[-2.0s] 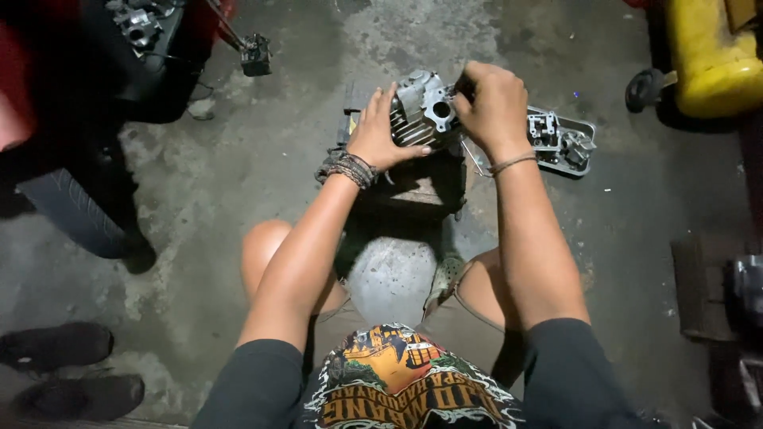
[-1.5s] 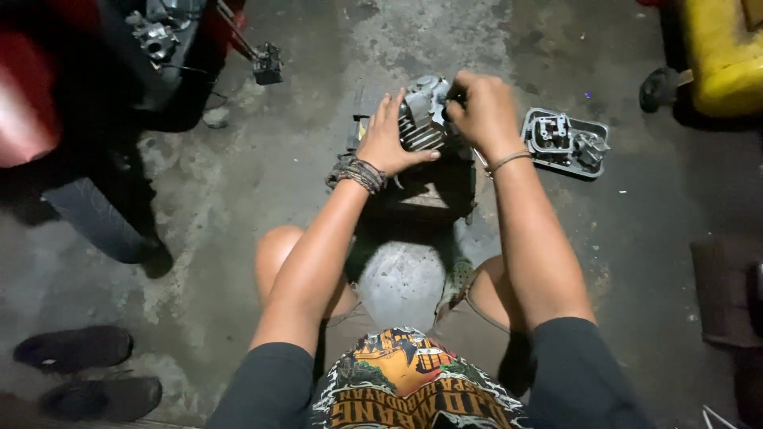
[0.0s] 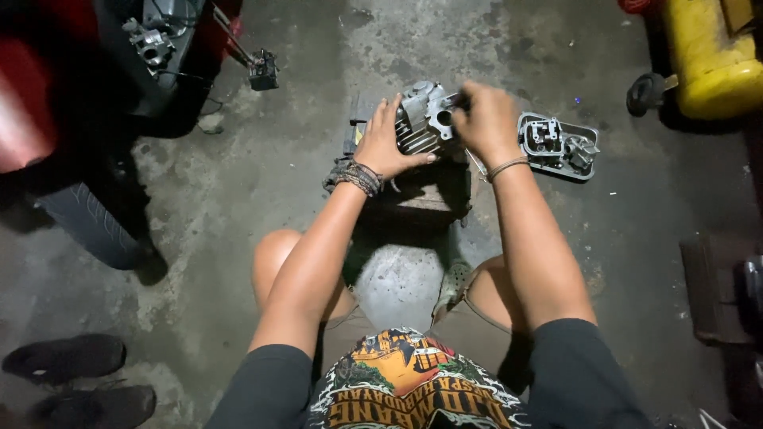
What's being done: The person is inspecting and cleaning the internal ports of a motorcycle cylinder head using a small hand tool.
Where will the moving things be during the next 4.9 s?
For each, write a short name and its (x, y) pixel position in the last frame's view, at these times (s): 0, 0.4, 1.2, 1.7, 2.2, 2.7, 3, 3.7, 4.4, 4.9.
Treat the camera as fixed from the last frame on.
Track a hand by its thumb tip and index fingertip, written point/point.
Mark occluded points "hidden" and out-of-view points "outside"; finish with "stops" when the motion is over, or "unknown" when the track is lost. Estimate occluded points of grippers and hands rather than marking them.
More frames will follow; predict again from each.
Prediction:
small dark cleaning tool: (455, 101) (463, 95) (445, 112) (445, 106) (450, 103) (447, 105) (450, 95) (472, 92) (460, 103) (452, 106)
right hand: (467, 113)/(464, 106) (473, 102)/(473, 95) (447, 125)/(447, 115) (449, 118)/(448, 107) (452, 114)/(455, 109) (449, 115)/(451, 110) (455, 104)/(460, 97) (466, 98)/(470, 68) (456, 113)/(469, 106) (444, 119)/(458, 113)

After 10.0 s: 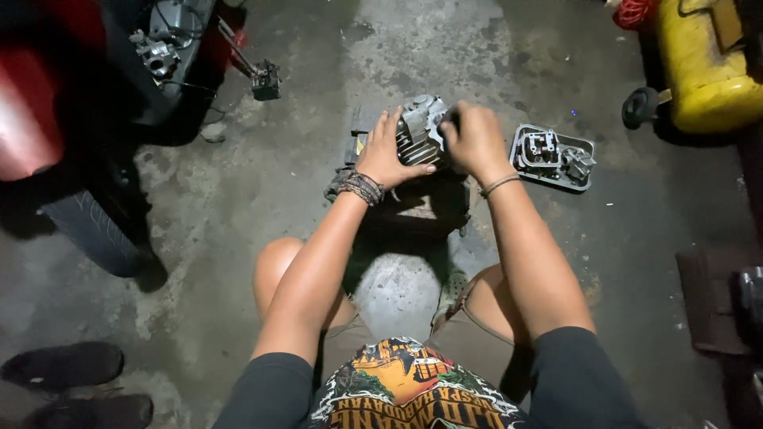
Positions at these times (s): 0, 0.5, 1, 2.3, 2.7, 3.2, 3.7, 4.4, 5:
small dark cleaning tool: (449, 117) (463, 109) (472, 116) (487, 109) (497, 108) (487, 107) (483, 120) (471, 124) (469, 128)
right hand: (446, 127)/(452, 121) (461, 118)/(463, 112) (460, 128)/(473, 123) (479, 120)/(483, 121) (487, 118)/(498, 115) (473, 115)/(488, 112) (468, 137)/(480, 129) (460, 140)/(471, 130) (456, 145)/(469, 136)

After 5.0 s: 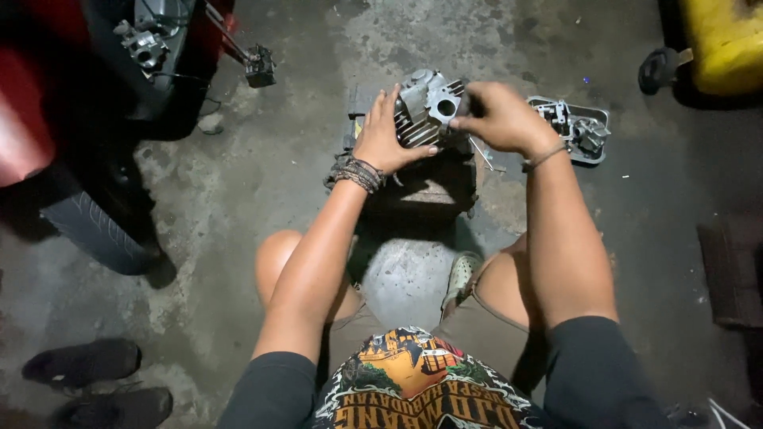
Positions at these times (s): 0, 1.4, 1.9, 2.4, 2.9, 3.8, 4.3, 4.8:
small dark cleaning tool: (470, 105) (474, 73) (463, 82) (465, 79) (485, 80) (476, 82) (463, 86) (466, 89)
right hand: (457, 124)/(470, 114) (470, 81)/(487, 77) (457, 95)/(471, 93) (454, 88)/(471, 89) (483, 93)/(482, 86) (473, 99)/(468, 77) (463, 107)/(458, 78) (469, 108)/(461, 74)

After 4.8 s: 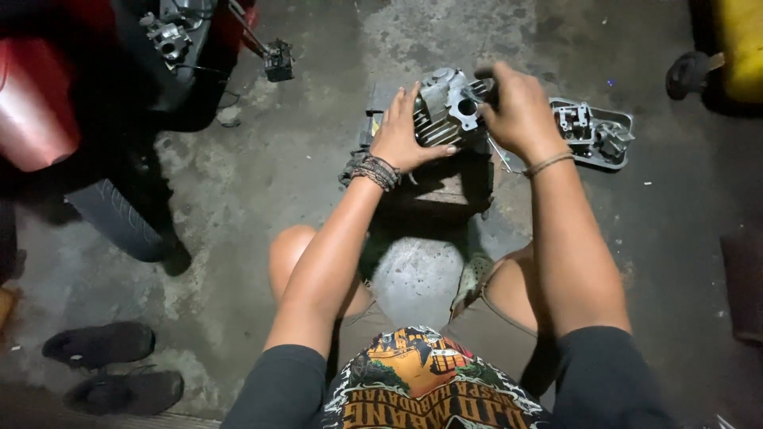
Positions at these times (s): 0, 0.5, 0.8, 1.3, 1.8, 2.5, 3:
small dark cleaning tool: (486, 91) (498, 88) (490, 90) (476, 93) (481, 96) (499, 70) (478, 69)
right hand: (488, 110)/(482, 74) (499, 100)/(497, 91) (492, 102)/(491, 66) (487, 106)/(482, 67) (500, 103)/(490, 62) (506, 75)/(505, 63) (484, 76)/(482, 65)

